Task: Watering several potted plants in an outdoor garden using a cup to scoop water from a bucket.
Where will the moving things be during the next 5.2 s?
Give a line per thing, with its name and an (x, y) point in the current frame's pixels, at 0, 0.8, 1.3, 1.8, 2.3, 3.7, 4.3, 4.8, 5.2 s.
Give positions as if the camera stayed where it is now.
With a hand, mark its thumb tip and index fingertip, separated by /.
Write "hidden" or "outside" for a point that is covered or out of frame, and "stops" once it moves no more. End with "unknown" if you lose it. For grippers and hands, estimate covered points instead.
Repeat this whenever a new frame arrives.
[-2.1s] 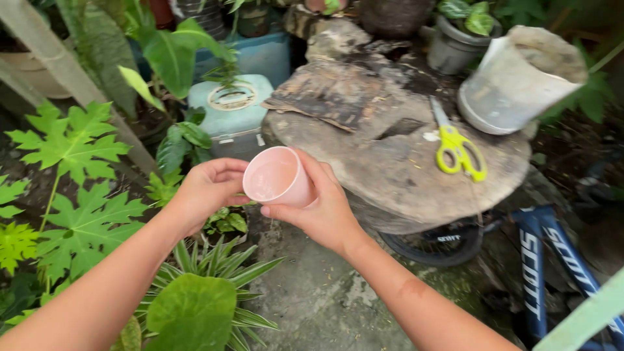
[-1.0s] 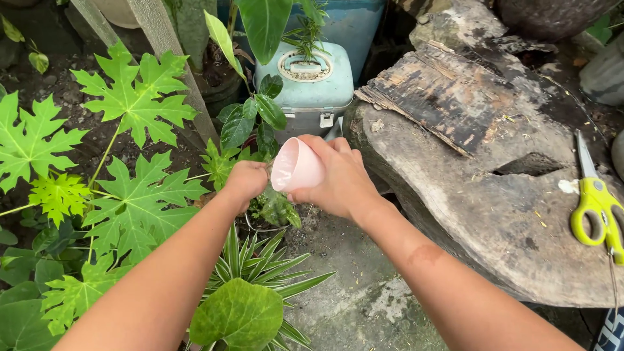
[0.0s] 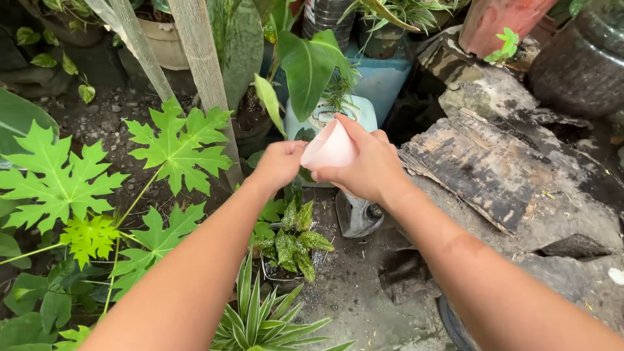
pink plastic cup: (330, 148) (327, 153) (341, 154) (373, 160) (515, 212) outside outside outside outside
left hand: (304, 147)/(314, 149) (299, 167)/(298, 161) (307, 159)/(307, 141) (353, 189)/(368, 141) (484, 251)/(492, 172) outside outside outside outside
right hand: (318, 182)/(341, 113) (319, 186)/(335, 121) (325, 172)/(359, 128) (358, 185)/(387, 134) (500, 252)/(544, 181) outside outside outside outside

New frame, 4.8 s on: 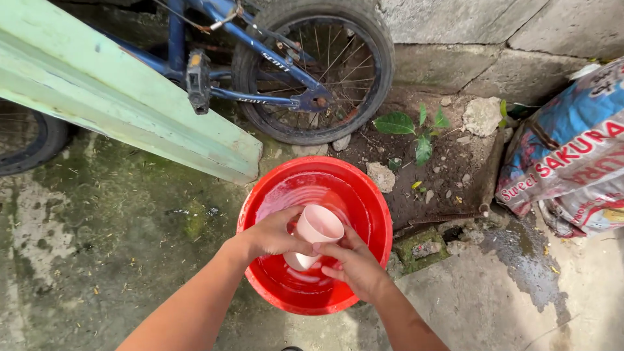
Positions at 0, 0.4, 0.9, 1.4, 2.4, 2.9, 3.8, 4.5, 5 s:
pink plastic cup: (314, 234) (309, 248) (314, 240) (309, 203) outside hidden hidden hidden hidden
left hand: (311, 253)/(311, 210) (322, 259)/(308, 225) (322, 252)/(305, 214) (304, 228)/(295, 178) unknown
right hand: (318, 245)/(331, 224) (317, 240)/(323, 240) (312, 236)/(327, 229) (298, 225)/(317, 193) unknown

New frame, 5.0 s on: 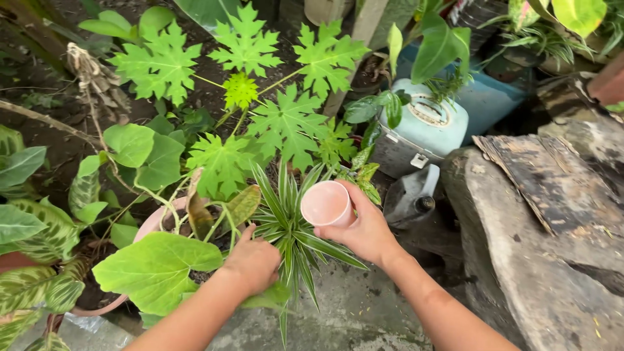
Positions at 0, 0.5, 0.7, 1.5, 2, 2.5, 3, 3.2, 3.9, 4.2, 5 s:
pink plastic cup: (328, 206) (323, 211) (323, 211) (331, 191) (329, 189) (277, 162) (147, 212) (49, 241) (124, 308) (142, 298) (122, 281)
left hand: (271, 277)/(265, 271) (291, 236)/(291, 212) (286, 241)/(297, 188) (305, 197)/(299, 205) (297, 200)/(302, 198) (251, 168)/(263, 160) (159, 195)/(169, 188) (120, 211)/(134, 206) (166, 250)/(172, 256) (175, 249)/(182, 250) (158, 226)/(164, 228)
right hand: (317, 233)/(335, 183) (317, 242)/(329, 188) (317, 241)/(326, 188) (328, 226)/(328, 167) (329, 225)/(320, 160) (276, 197)/(277, 122) (130, 266)/(143, 152) (14, 301)/(64, 168) (80, 346)/(131, 243) (90, 332)/(147, 241) (53, 303)/(135, 226)

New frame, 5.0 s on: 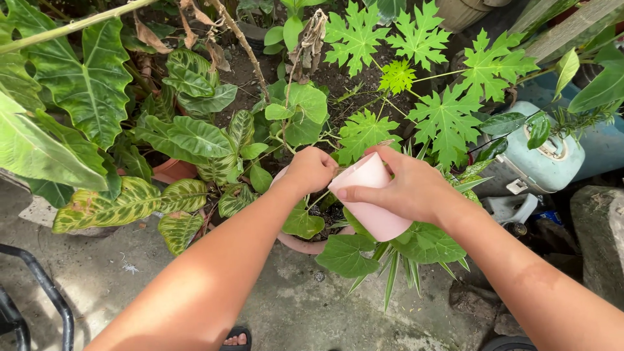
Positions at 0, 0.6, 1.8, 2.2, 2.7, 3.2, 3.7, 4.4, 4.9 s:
pink plastic cup: (371, 197) (371, 196) (437, 145) (508, 177) outside outside outside outside outside
left hand: (333, 168)/(333, 171) (332, 185)/(335, 181) (414, 171)/(423, 104) (490, 199)/(505, 124) outside outside outside outside outside
right hand: (343, 196)/(368, 160) (337, 198)/(365, 159) (423, 161)/(477, 102) (499, 191)/(558, 145) outside outside outside outside outside

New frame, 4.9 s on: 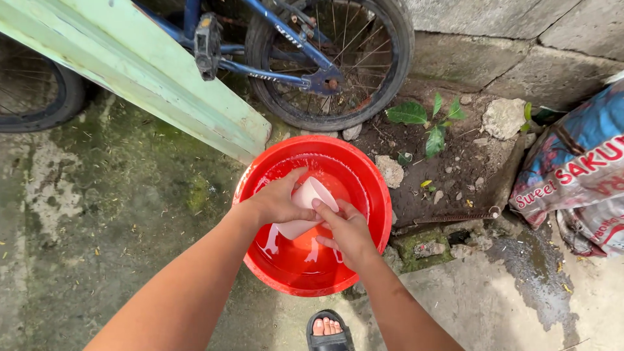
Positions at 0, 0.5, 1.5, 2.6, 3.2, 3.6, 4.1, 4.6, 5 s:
pink plastic cup: (306, 207) (307, 219) (323, 196) hidden hidden hidden hidden hidden hidden
left hand: (317, 220)/(305, 168) (317, 218)/(298, 186) (317, 222)/(311, 166) unknown
right hand: (317, 204)/(332, 201) (315, 200)/(314, 209) (307, 214)/(338, 178) unknown

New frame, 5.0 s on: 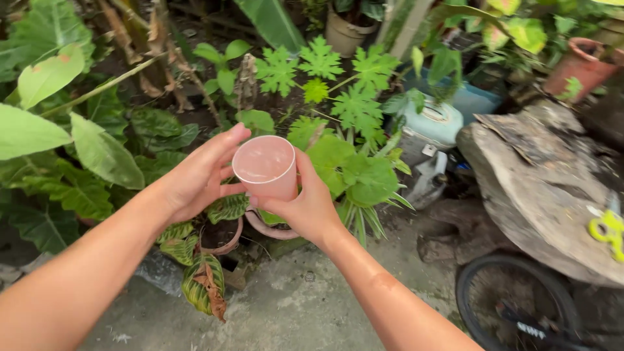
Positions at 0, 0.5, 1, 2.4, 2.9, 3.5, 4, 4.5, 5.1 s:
pink plastic cup: (267, 170) (239, 168) (245, 175) (315, 139) (320, 151) (323, 136) (315, 129) (261, 177) (256, 177)
left hand: (238, 130)/(253, 134) (215, 161)/(227, 172) (221, 168)/(232, 182) (298, 145)/(299, 158) (295, 158)/(297, 168) (296, 132)/(296, 149) (285, 136)/(291, 140) (241, 177)/(241, 189) (236, 204)/(240, 169)
right hand: (256, 201)/(277, 148) (238, 198)/(238, 150) (251, 204)/(243, 153) (313, 163)/(313, 120) (312, 169)/(315, 134) (311, 152)/(322, 116) (310, 157)/(318, 107) (271, 208)/(251, 150) (250, 189)/(255, 159)

